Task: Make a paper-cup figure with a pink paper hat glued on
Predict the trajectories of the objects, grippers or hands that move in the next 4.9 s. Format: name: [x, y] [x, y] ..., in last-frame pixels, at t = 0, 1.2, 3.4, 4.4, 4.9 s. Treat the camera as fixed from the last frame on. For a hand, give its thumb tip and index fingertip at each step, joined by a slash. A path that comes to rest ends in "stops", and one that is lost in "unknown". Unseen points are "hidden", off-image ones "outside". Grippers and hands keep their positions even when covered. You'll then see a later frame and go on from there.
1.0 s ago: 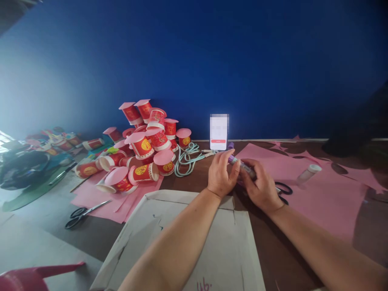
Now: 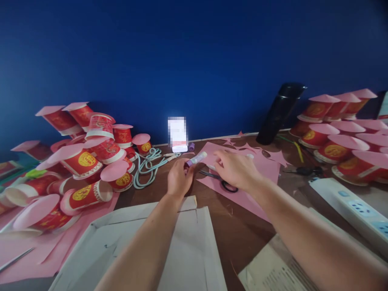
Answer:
white marker pen: hidden [215, 164] [172, 168] [181, 166] [180, 164]
left hand: [192, 165]/[191, 162] [193, 167]/[190, 169] [160, 157]/[164, 155] [167, 158]/[171, 157] unknown
right hand: [217, 162]/[215, 157] [228, 175]/[225, 167] [166, 164]/[168, 155] [177, 162]/[177, 157] [175, 163]/[171, 157]

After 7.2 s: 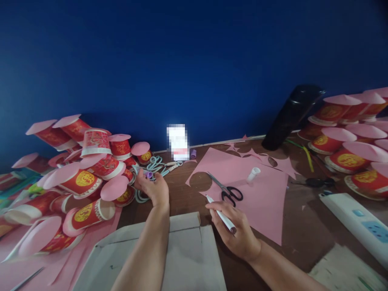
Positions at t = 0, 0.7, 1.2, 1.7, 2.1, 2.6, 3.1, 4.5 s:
white marker pen: [221, 215] [222, 217] [220, 216] [220, 220] [281, 175] [280, 177] [256, 183] outside
white glue stick: [253, 174] [253, 174] [253, 174] [253, 174] [253, 174] [254, 177] [246, 182] [245, 191]
left hand: [156, 173]/[144, 165] [206, 187]/[213, 178] [212, 194]/[216, 185] [207, 187]/[211, 184] [206, 187]/[211, 185] [204, 185]/[209, 183] [204, 187]/[209, 185] [205, 186]/[208, 182]
right hand: [215, 217]/[208, 208] [215, 217]/[208, 210] [216, 219]/[206, 209] [215, 223]/[208, 211] [261, 175]/[276, 163] [264, 170]/[265, 167] [245, 181]/[247, 173] [387, 192]/outside

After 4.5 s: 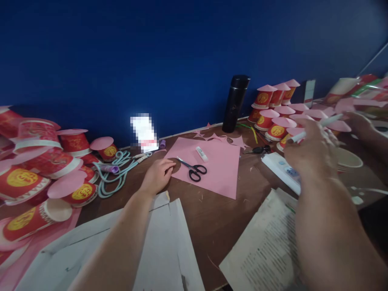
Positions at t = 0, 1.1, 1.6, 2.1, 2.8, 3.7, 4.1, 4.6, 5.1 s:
white marker pen: [315, 128] [292, 151] [200, 153] [205, 154] [204, 152] [199, 158] [205, 156] [201, 158] [198, 159]
stack of orange paper cups: hidden hidden [180, 161] [183, 163] [183, 160] [180, 157] [185, 156] stops
orange paper cup: hidden hidden [172, 157] [177, 159] [175, 156] [174, 154] [178, 154] [173, 151] [166, 151]
left hand: [172, 167]/[176, 164] [172, 167]/[176, 164] [167, 167]/[173, 164] [167, 162]/[167, 149] [160, 158]/[161, 156] [157, 156]/[159, 156] [173, 162]/[168, 152] [185, 167]/[184, 168] [176, 164]/[173, 167]
right hand: [285, 138]/[294, 119] [291, 155]/[284, 146] [192, 147]/[191, 144] [197, 152]/[197, 149] [198, 150]/[202, 146] [188, 162]/[193, 154] [191, 160]/[197, 153] [190, 164]/[191, 159] [189, 166]/[188, 162]

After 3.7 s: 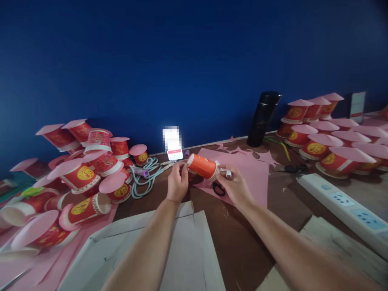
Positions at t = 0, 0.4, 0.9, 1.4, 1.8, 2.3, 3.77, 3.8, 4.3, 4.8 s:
white marker pen: [226, 172] [233, 171] [230, 172] [227, 173] [248, 164] [253, 162] [229, 169] [229, 169] [229, 174] [229, 174]
stack of orange paper cups: [206, 168] [211, 168] [209, 166] [211, 168] [216, 152] [225, 152] [230, 140] stops
orange paper cup: [201, 166] [206, 166] [201, 163] [194, 162] [189, 158] [190, 154] [200, 176] [202, 177] [208, 185] [212, 192]
left hand: [186, 165]/[187, 166] [201, 173]/[197, 163] [212, 179]/[210, 180] [203, 176]/[200, 178] [191, 172]/[189, 173] [194, 172]/[194, 175] [197, 178]/[194, 173] [199, 179]/[196, 174] [214, 194]/[215, 182] [227, 209]/[226, 192]
right hand: [215, 174]/[219, 167] [219, 173]/[224, 167] [218, 177]/[220, 172] [217, 179]/[216, 175] [235, 165]/[236, 160] [238, 162]/[240, 156] [223, 168]/[222, 160] [223, 168]/[221, 161] [224, 171]/[219, 166] [227, 168]/[217, 167]

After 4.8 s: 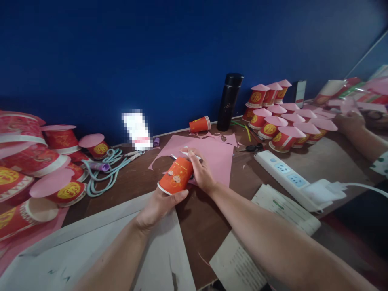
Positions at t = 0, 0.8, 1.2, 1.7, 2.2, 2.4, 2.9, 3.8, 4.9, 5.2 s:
white marker pen: [193, 157] [180, 152] [190, 153] [196, 151] [196, 156] [194, 157] [188, 159] [186, 155] [186, 169] [182, 172]
orange paper cup: [175, 176] [175, 170] [177, 171] [180, 164] [179, 165] [177, 167] [171, 166] [161, 157] [164, 150] [163, 148]
left hand: [188, 190]/[189, 174] [189, 186]/[188, 176] [174, 172]/[178, 164] [180, 175]/[184, 173] [192, 182]/[191, 176] [191, 182]/[188, 172] [183, 176]/[182, 175] [163, 166]/[164, 163] stops
right hand: [190, 151]/[182, 151] [192, 149]/[178, 153] [180, 159]/[181, 149] [189, 149]/[189, 147] [183, 154]/[183, 153] [180, 157]/[181, 154] [175, 160]/[178, 155] [181, 156]/[177, 147] [177, 170]/[175, 162] [175, 174]/[168, 164]

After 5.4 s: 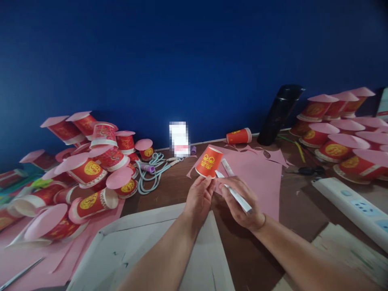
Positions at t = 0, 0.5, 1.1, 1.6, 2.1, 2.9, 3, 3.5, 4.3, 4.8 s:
white marker pen: [234, 192] [234, 193] [231, 195] [228, 197] [228, 198] [236, 179] stops
orange paper cup: [209, 162] [207, 162] [209, 162] [211, 163] [208, 163] [204, 171] [205, 171] [211, 168] [213, 165] [212, 165]
left hand: [211, 176]/[211, 173] [210, 176]/[210, 173] [204, 174]/[205, 174] [204, 173]/[208, 174] [204, 174]/[208, 175] [199, 174]/[203, 173] [199, 174]/[205, 174] [199, 172]/[204, 171] [208, 178]/[210, 179] [213, 182]/[216, 180]
right hand: [225, 191]/[219, 181] [225, 191]/[219, 181] [221, 196]/[215, 185] [218, 197]/[213, 188] [220, 198]/[213, 189] [226, 177]/[226, 172] stops

